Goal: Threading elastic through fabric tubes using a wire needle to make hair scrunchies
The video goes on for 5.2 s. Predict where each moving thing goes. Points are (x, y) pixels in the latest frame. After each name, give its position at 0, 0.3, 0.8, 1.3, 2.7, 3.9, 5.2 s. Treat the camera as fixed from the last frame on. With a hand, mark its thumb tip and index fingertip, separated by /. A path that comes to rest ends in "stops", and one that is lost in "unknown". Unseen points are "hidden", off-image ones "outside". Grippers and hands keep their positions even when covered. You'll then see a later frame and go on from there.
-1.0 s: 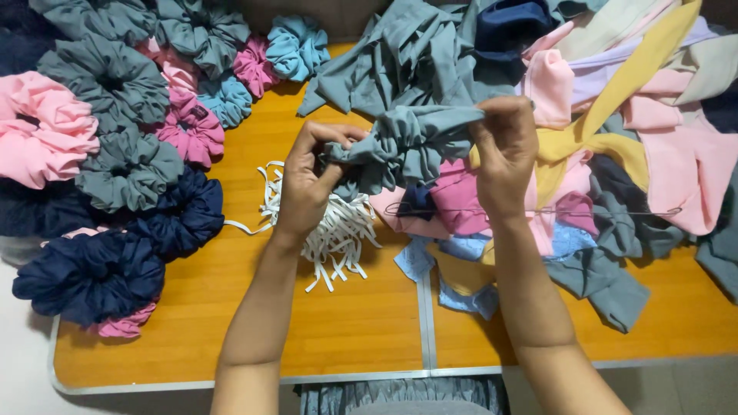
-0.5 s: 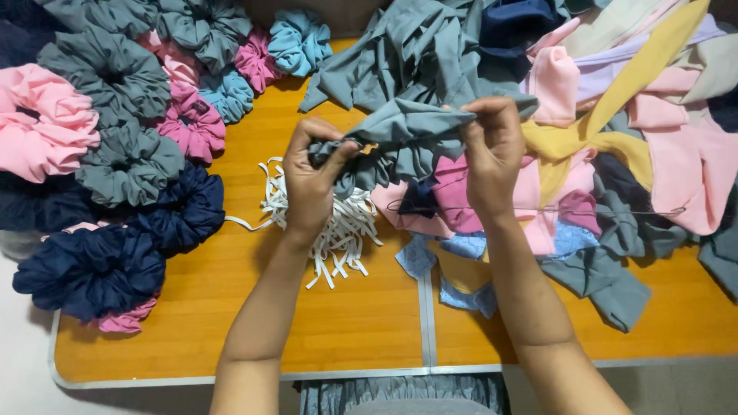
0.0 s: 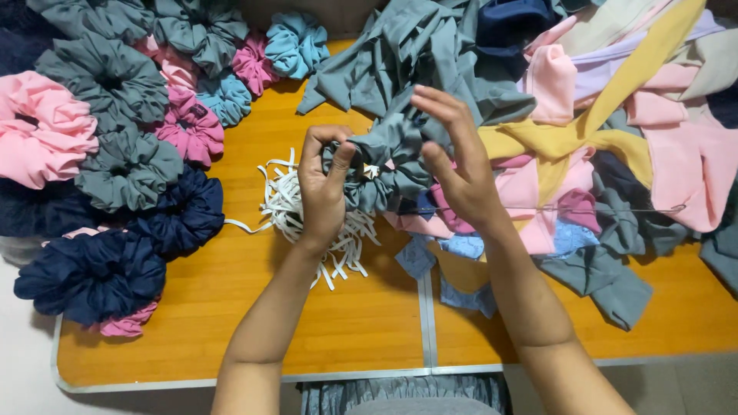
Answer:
gray-green fabric scrunchie: (383, 165) (394, 158) (374, 169) (387, 163) (402, 177) (399, 163) (409, 161)
left hand: (346, 139)/(342, 142) (382, 159)/(362, 133) (400, 176)/(381, 142) (373, 163)/(367, 160) (395, 191)/(390, 155) (367, 156)/(357, 153) (386, 175)/(391, 154)
right hand: (423, 143)/(413, 99) (461, 118)/(455, 121) (395, 186)/(396, 131) (441, 130)/(445, 123) (450, 132)/(451, 130) (463, 118)/(461, 114) (469, 120)/(471, 116)

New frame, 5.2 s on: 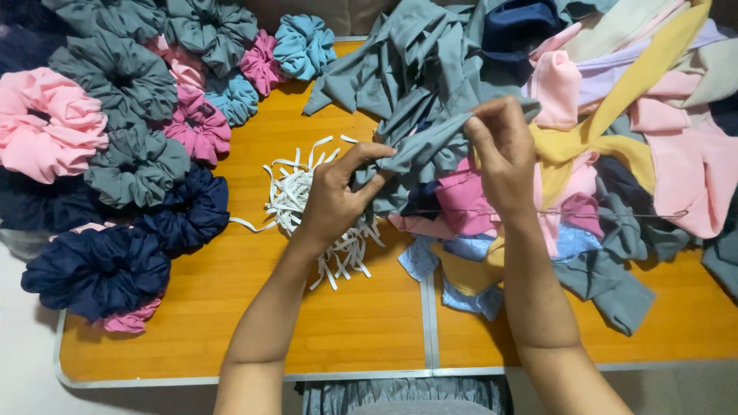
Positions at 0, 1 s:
left hand: (390, 174)/(395, 154) (374, 163)/(397, 157)
right hand: (473, 121)/(474, 117) (454, 133)/(452, 113)

